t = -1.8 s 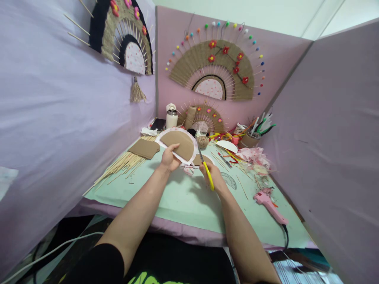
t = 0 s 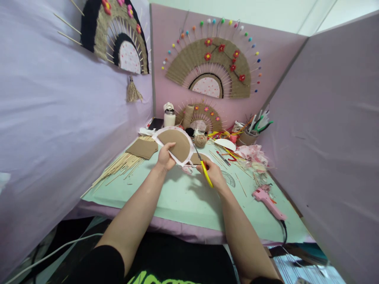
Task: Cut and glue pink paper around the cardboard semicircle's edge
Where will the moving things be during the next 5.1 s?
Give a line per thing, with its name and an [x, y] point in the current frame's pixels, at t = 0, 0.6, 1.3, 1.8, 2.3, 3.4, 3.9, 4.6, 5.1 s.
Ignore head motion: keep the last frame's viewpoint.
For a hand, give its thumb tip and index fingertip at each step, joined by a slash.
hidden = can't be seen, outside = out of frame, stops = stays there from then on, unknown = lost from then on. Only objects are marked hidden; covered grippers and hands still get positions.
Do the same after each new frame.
cardboard semicircle with pink paper: [175, 144] [174, 145] [174, 144] [174, 145] [174, 141] [179, 144] [165, 139] stops
yellow and red handled scissors: [203, 165] [203, 164] [202, 164] [203, 164] hidden [211, 160] [204, 167] [199, 170] [198, 170]
left hand: [175, 143]/[178, 139] [174, 143]/[179, 139] [175, 144]/[179, 139] [175, 144]/[178, 138] [174, 139]/[180, 136] [182, 143]/[182, 138] [169, 140]/[169, 133] stops

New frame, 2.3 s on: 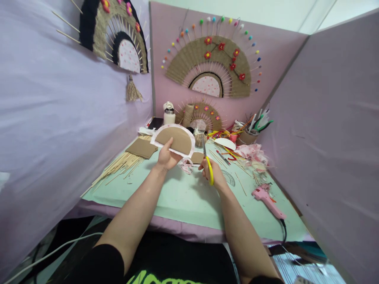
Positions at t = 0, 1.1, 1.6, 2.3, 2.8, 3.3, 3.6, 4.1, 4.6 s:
cardboard semicircle with pink paper: [174, 140] [179, 143] [164, 138] stops
yellow and red handled scissors: hidden [211, 159] [204, 166] [199, 170] stops
left hand: [174, 138]/[180, 135] [182, 142]/[182, 137] [169, 140]/[169, 133] stops

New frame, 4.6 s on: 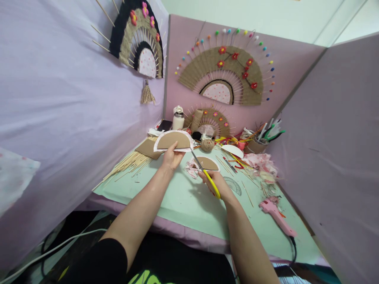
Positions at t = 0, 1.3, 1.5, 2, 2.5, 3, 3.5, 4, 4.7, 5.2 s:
cardboard semicircle with pink paper: [174, 141] [173, 141] [173, 141] [173, 140] [173, 141] [175, 141] [201, 155] [207, 165] [179, 136] [179, 133]
yellow and red handled scissors: [204, 173] [207, 172] [207, 172] [207, 172] [207, 173] [214, 170] [226, 162] [235, 162] [213, 167] [206, 172]
left hand: [178, 141]/[177, 135] [176, 141]/[175, 136] [176, 141]/[175, 136] [178, 141]/[177, 136] [178, 141]/[176, 136] [180, 142]/[178, 136] [199, 152]/[203, 149] [201, 169]/[202, 168] [182, 142]/[181, 138] [181, 140]/[179, 136]
right hand: [198, 172]/[204, 182] [202, 176]/[207, 182] [203, 175]/[207, 183] [201, 175]/[206, 183] [202, 175]/[207, 182] [208, 171]/[213, 179] [214, 163]/[220, 166] [223, 163]/[228, 165] [208, 164]/[207, 172] [200, 174]/[204, 182]

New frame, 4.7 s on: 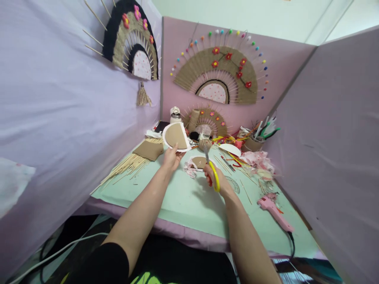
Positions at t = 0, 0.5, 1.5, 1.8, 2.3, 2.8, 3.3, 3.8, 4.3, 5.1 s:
yellow and red handled scissors: [210, 166] [203, 171] stops
right hand: [205, 164]/[205, 171] [198, 174]/[202, 181] [197, 175]/[202, 182] [198, 174]/[202, 181] [198, 173]/[202, 181] [198, 173]/[202, 180] [198, 173]/[202, 181] [198, 174]/[204, 181] stops

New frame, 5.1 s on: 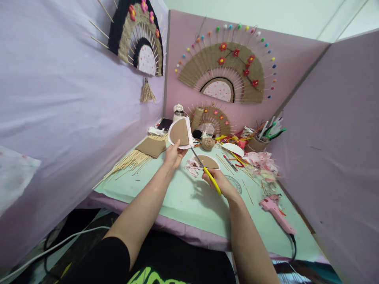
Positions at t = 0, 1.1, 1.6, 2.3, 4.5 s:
cardboard semicircle with pink paper: [180, 133] [181, 132] [181, 133] [177, 131] [212, 161]
yellow and red handled scissors: [205, 169] [205, 169] [206, 169] [207, 172] [212, 186]
left hand: [180, 140]/[180, 136] [181, 140]/[181, 136] [182, 140]/[181, 137] [179, 138]/[178, 135] [215, 172]/[215, 166]
right hand: [203, 175]/[206, 180] [202, 174]/[208, 180] [202, 173]/[207, 180] [202, 174]/[209, 182] [224, 158]/[220, 163]

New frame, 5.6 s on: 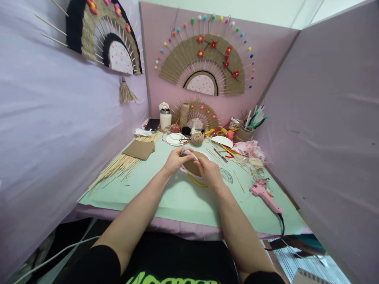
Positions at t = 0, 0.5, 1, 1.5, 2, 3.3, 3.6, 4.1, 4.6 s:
cardboard semicircle with pink paper: [192, 165] [193, 167] [190, 165] [190, 165] [189, 155] [176, 142] [172, 139] [166, 137] [169, 140]
yellow and red handled scissors: [197, 181] [197, 181] [197, 181] [197, 181] [197, 181] [195, 173] [194, 174] [199, 162] [198, 161]
left hand: [194, 157]/[192, 152] [194, 155]/[192, 147] [189, 150]/[186, 145] [189, 151]/[186, 144] [175, 144]/[198, 149] [178, 144]/[180, 138] [173, 142]/[174, 136] [166, 140]/[166, 134] [170, 143]/[171, 136]
right hand: [195, 161]/[194, 162] [197, 160]/[193, 164] [200, 159]/[196, 165] [196, 163]/[194, 165] [200, 158]/[198, 159] [197, 170]/[201, 168] [198, 177]/[201, 177] [195, 163]/[198, 161] [196, 163]/[197, 166]

